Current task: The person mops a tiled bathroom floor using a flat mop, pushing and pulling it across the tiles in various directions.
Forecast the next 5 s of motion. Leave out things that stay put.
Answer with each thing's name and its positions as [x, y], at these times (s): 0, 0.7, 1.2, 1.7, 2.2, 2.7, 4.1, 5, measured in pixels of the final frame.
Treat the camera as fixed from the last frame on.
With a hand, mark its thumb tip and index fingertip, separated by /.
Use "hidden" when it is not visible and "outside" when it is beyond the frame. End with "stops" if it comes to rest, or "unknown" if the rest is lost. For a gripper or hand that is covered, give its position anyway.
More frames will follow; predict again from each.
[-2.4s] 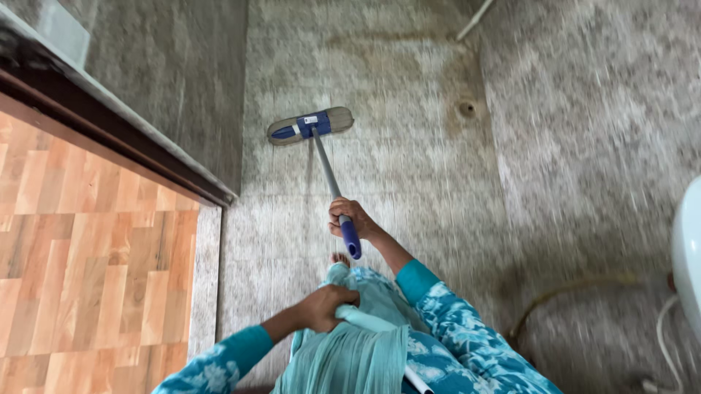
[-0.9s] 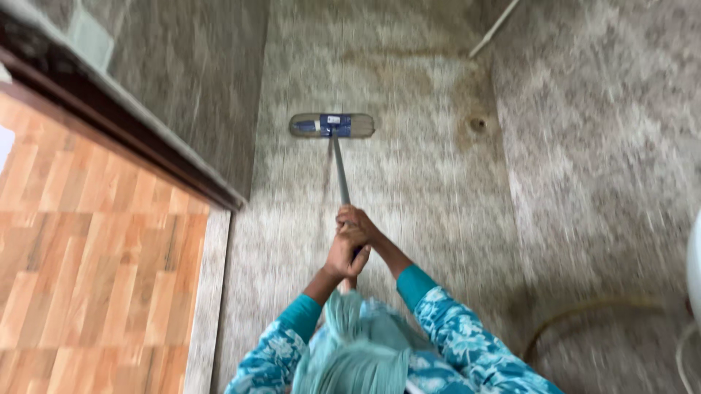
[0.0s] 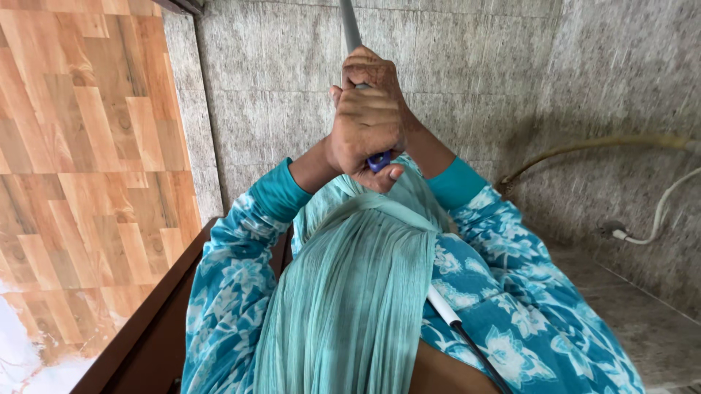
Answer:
blue and grey flat mop: [349, 22] outside [350, 110] outside outside [357, 82] [374, 18] [396, 32]
left hand: [401, 167]/[385, 151] [389, 127]/[379, 122] [386, 390]/[413, 376] [439, 237]/[446, 231] [430, 349]/[436, 352] [433, 343]/[455, 326] [392, 179]/[387, 172] [432, 198]/[423, 178]
right hand: [334, 91]/[354, 88] [347, 72]/[349, 63] [351, 195]/[367, 190] [383, 93]/[399, 97] [353, 84]/[364, 78] [349, 183]/[356, 174] [366, 121]/[362, 110] [392, 122]/[393, 119]

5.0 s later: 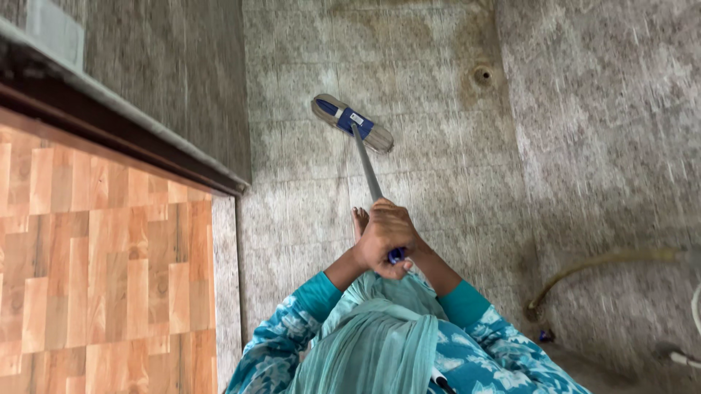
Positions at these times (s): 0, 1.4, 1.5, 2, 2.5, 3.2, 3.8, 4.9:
blue and grey flat mop: [366, 162] [353, 8] outside outside outside outside [371, 2] [366, 86]
left hand: [411, 262]/[402, 251] [379, 87]/[374, 86] [377, 87]/[372, 84] [382, 75]/[375, 70] outside [380, 14]/[380, 10] [395, 78]/[387, 79] [420, 157]/[412, 154]
right hand: [376, 223]/[377, 223] [349, 101]/[357, 89] [350, 98]/[351, 82] [356, 88]/[354, 73] outside [348, 27]/[355, 21] [361, 77]/[362, 76] [381, 161]/[376, 154]

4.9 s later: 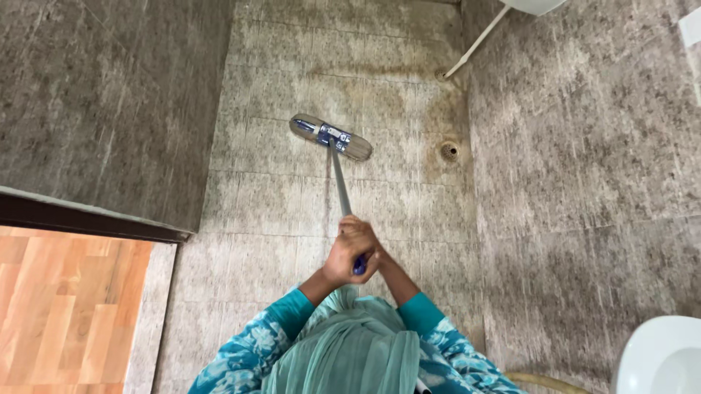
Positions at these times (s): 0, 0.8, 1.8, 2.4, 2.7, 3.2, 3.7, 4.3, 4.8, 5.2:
blue and grey flat mop: [338, 175] [337, 196] [329, 251] [343, 137] [343, 130] [339, 210] [342, 247] [337, 157] [334, 219] [334, 246]
left hand: [375, 260]/[368, 257] [371, 275]/[365, 274] [351, 369]/[341, 370] [374, 203]/[365, 204] [375, 190]/[370, 189] [372, 301]/[369, 296] [394, 357]/[380, 351] [390, 212]/[377, 208] [377, 295]/[369, 290] [380, 347]/[369, 344]
right hand: [346, 243]/[343, 235] [343, 251]/[336, 240] [324, 328]/[328, 319] [348, 196]/[345, 191] [347, 186]/[343, 180] [347, 263]/[342, 254] [361, 314]/[356, 300] [360, 199]/[353, 187] [360, 273]/[343, 258] [348, 308]/[342, 294]

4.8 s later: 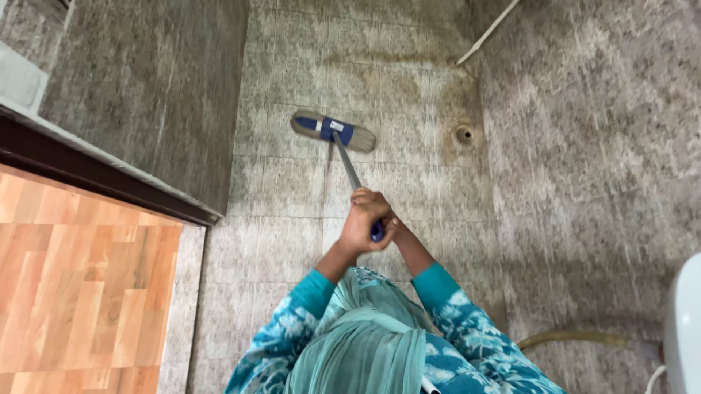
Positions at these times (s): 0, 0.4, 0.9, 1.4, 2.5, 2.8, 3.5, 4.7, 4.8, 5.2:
blue and grey flat mop: [347, 162] [348, 188] [350, 128] [334, 155] [334, 207] [328, 220] [329, 201] [321, 134] [321, 144] [331, 160]
left hand: [392, 226]/[383, 223] [397, 267]/[386, 265] [393, 187]/[382, 188] [366, 219]/[362, 219] [380, 275]/[372, 276] [387, 282]/[380, 282] [398, 289]/[383, 278] [361, 193]/[353, 194] [361, 202]/[353, 203] [381, 221]/[366, 220]
right hand: [373, 218]/[356, 206] [362, 255]/[356, 245] [353, 178]/[349, 173] [355, 216]/[336, 204] [344, 260]/[347, 253] [339, 268]/[345, 260] [342, 261]/[348, 257] [328, 184]/[330, 181] [327, 196]/[330, 192] [336, 213]/[338, 209]

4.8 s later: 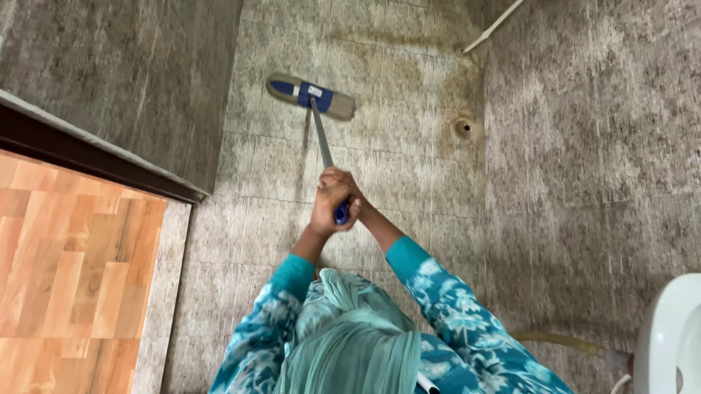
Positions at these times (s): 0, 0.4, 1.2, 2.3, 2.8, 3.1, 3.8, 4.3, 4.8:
blue and grey flat mop: [321, 134] [330, 153] [338, 66] [321, 180] [332, 168] [324, 107] [319, 165] [291, 269] [295, 242]
left hand: [358, 200]/[349, 201] [377, 224]/[361, 222] [370, 143]/[367, 123] [365, 282]/[357, 250] [354, 288]/[352, 253] [347, 194]/[342, 173] [341, 257]/[339, 229] outside/[326, 355] [342, 325]/[338, 286]
right hand: [323, 188]/[326, 184] [330, 208]/[333, 204] [334, 125]/[341, 126] [343, 229]/[334, 212] [328, 223]/[334, 226] [324, 164]/[328, 160] [316, 213]/[320, 203] [301, 324]/[305, 311] [315, 284]/[311, 266]

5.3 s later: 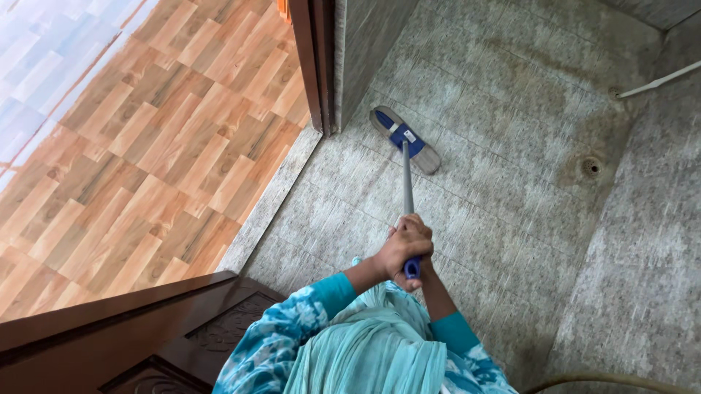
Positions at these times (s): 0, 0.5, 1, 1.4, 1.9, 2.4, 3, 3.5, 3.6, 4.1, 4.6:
blue and grey flat mop: [407, 177] [390, 190] [397, 175] [388, 199] [417, 166] [443, 124] [418, 148] [415, 177] [415, 178] [431, 133] [433, 136]
left hand: [417, 285]/[422, 257] [381, 302]/[392, 266] [403, 270]/[409, 240] [379, 305]/[392, 269] [415, 283]/[423, 252] [460, 222]/[462, 198] [427, 245]/[428, 223] [432, 274]/[429, 258] [433, 280]/[431, 264] [450, 233]/[450, 218] [456, 229]/[456, 215]
right hand: [394, 234]/[400, 229] [371, 236]/[382, 239] [392, 220]/[397, 208] [375, 243]/[380, 239] [398, 220]/[404, 220] [432, 175]/[437, 176] [401, 200]/[409, 198] [395, 223]/[402, 222] [397, 226]/[404, 227] [416, 188]/[424, 191] [442, 180]/[434, 181]

